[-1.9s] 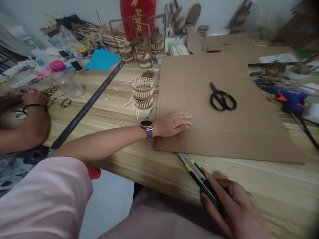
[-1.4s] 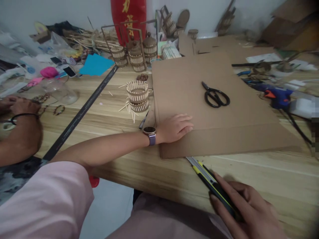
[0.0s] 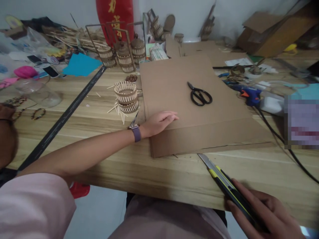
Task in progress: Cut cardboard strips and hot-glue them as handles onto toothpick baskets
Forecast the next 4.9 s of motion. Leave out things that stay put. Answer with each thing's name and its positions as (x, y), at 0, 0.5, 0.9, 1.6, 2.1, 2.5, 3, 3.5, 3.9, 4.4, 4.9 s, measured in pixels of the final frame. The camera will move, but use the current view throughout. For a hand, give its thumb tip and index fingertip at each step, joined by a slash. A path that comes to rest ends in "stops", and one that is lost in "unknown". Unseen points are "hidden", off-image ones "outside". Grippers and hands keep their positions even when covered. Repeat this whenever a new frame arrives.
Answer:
yellow and black utility knife: (228, 189) (228, 184) (221, 183) (207, 181) (189, 180) (182, 178) (184, 179) (184, 182) (181, 181) (182, 180) (186, 177)
left hand: (175, 116)/(179, 121) (165, 112)/(169, 113) (160, 107)/(166, 109) (154, 129)/(159, 123) (154, 130)/(155, 127) (156, 138)/(154, 127) (155, 140)/(154, 128) (160, 143)/(169, 122) unknown

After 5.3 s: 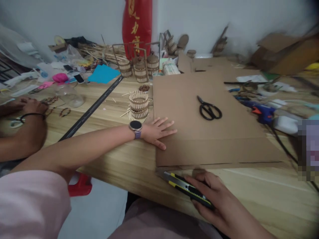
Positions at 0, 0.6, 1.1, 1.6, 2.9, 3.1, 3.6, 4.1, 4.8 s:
yellow and black utility knife: (186, 189) (221, 194) hidden hidden hidden hidden hidden hidden (211, 188)
large cardboard sheet: (202, 119) (202, 119) (202, 119) (196, 123) (229, 92) (241, 87) (241, 54) (213, 70) (218, 68)
black scissors: (208, 110) (208, 110) (208, 110) (208, 110) (239, 74) (254, 68) (255, 39) (221, 66) (224, 66)
left hand: (166, 151)/(175, 132) (158, 146)/(160, 132) (153, 153)/(154, 141) unknown
right hand: (200, 196)/(183, 179) (272, 147)/(266, 136) (260, 120)/(248, 113) (246, 127)/(245, 129) outside/(308, 121) (272, 132)/(258, 130) (239, 84)/(242, 76) (219, 76)/(214, 81) (230, 203)/(218, 183)

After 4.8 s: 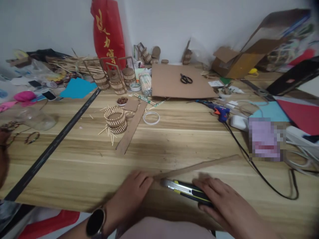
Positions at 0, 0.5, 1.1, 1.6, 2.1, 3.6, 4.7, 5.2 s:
yellow and black utility knife: (188, 191) (187, 165) (198, 149) (195, 152) (192, 156) (193, 156) (191, 156) (200, 153)
thin cardboard strip: (194, 167) (176, 141) (175, 145) (183, 141) (180, 146) stops
left hand: (144, 184)/(152, 183) (141, 153)/(147, 152) (167, 152)/(167, 150) (170, 149)/(170, 153) (166, 157)/(168, 160) stops
right hand: (204, 202)/(192, 186) (198, 171)/(191, 162) (199, 154)/(198, 145) (197, 157)/(196, 147) (194, 160)/(193, 152) (196, 160)/(194, 152) (194, 160)/(192, 153) (203, 157)/(202, 149)

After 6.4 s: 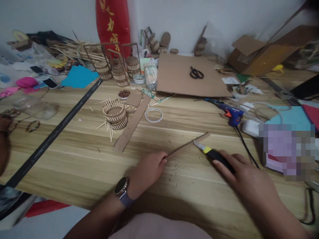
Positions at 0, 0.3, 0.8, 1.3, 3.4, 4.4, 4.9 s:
yellow and black utility knife: (214, 155) (198, 158) (221, 148) (230, 158) stops
black scissors: (196, 73) (196, 73) (196, 73) (196, 73) (196, 73) (182, 80) (198, 94)
thin cardboard strip: (182, 147) (181, 147) (179, 141) (181, 152) hidden (164, 120) (155, 112)
left hand: (164, 160)/(168, 162) (164, 161)/(167, 162) (159, 156)/(163, 157) (149, 166)/(156, 164) unknown
right hand: (214, 160)/(214, 151) (203, 163)/(201, 154) (221, 151)/(224, 147) (211, 136)/(208, 133) (178, 89)/(179, 86) (181, 84)/(183, 82) (190, 101)/(191, 94)

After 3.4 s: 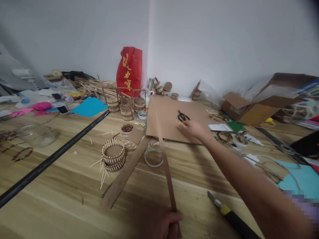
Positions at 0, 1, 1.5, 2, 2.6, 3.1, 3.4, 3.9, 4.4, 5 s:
black scissors: (183, 117) (183, 123) (200, 145) outside outside outside outside (195, 227) (209, 178) (209, 178)
thin cardboard strip: hidden (165, 167) (156, 157) (145, 156) (153, 165) (155, 166) (155, 166) (161, 164) (253, 208) outside
right hand: (179, 130)/(180, 127) (182, 125)/(184, 123) (192, 148)/(192, 140) outside/(184, 230) outside outside outside (192, 231)/(189, 210) outside outside

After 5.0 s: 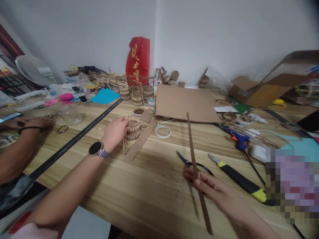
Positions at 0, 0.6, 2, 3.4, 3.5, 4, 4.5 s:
thin cardboard strip: (195, 173) (209, 165) (257, 149) (272, 111) (262, 111) (244, 121) (248, 115)
round toothpick basket: (132, 123) (148, 126) (182, 160) (180, 159) stops
left hand: (128, 127)/(128, 126) (141, 133)/(141, 136) (179, 171)/(183, 170) (181, 173)/(180, 173) stops
right hand: (193, 179)/(185, 180) (207, 175)/(201, 180) (194, 173)/(195, 179) (243, 168)/(241, 168) (251, 168)/(247, 169) (250, 167)/(248, 169) (248, 167)/(245, 170)

